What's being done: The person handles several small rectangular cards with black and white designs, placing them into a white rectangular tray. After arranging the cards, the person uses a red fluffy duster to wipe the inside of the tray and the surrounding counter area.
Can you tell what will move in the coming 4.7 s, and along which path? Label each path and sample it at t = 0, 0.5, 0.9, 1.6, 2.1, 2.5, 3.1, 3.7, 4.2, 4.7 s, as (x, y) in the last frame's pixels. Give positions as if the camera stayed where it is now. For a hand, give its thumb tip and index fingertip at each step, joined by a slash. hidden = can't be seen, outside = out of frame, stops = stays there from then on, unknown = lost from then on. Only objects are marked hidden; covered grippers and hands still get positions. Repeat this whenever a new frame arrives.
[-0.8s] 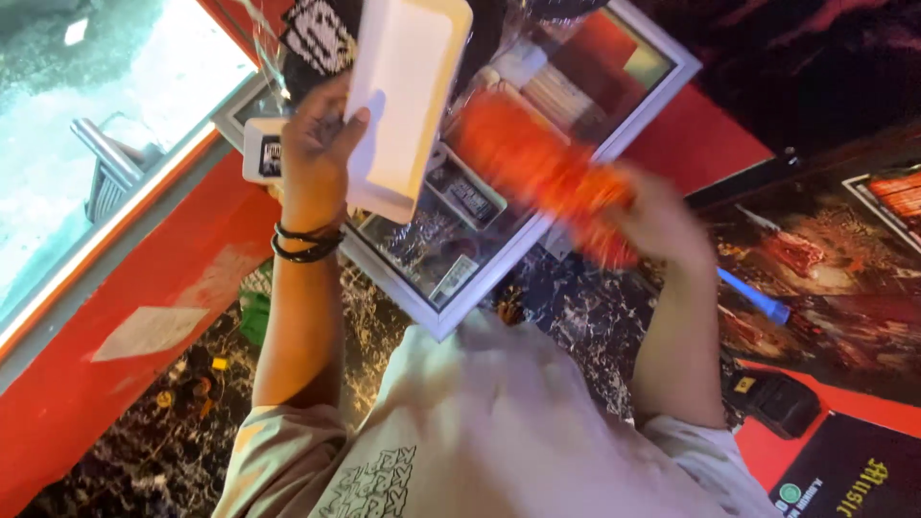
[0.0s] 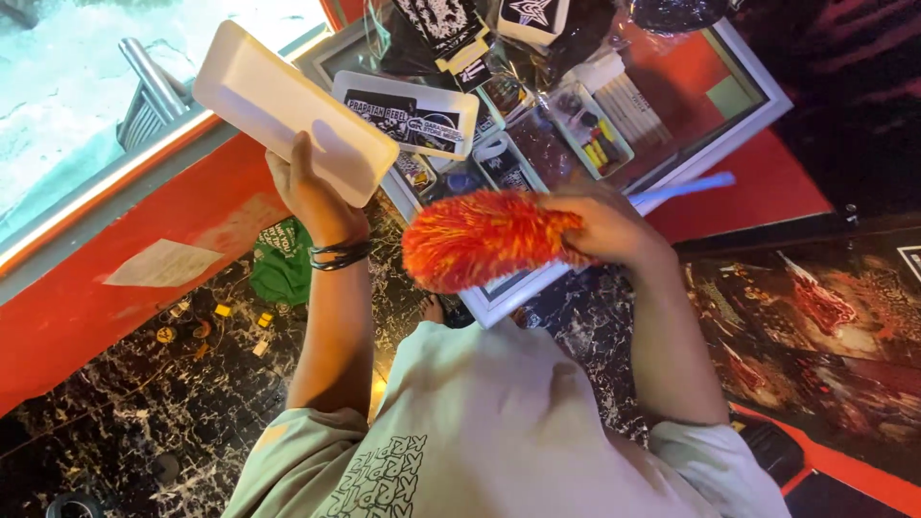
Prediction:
empty white rectangular tray: (295, 112) (388, 119) (395, 103) (398, 104) stops
red fluffy duster with blue handle: (521, 233) (515, 210) (515, 210) (515, 210) (515, 210) (515, 210) (530, 215) (639, 196) (583, 243) (579, 236)
left hand: (307, 133)/(284, 124) (415, 126)/(350, 114) (316, 81)/(311, 55) (318, 89)/(322, 56) (332, 99)/(335, 70) (331, 78)/(331, 61) (371, 114)/(342, 78) (463, 135)/(442, 106) (475, 167)/(455, 149) (439, 170)/(427, 151)
right hand: (558, 235)/(534, 205) (473, 129)/(467, 108) (466, 87)/(472, 74) (477, 95)/(467, 85) (477, 105)/(482, 90) (456, 117)/(475, 97) (533, 247)/(528, 184) (644, 225)/(635, 211) (610, 267)/(592, 234) (617, 231)/(610, 197)

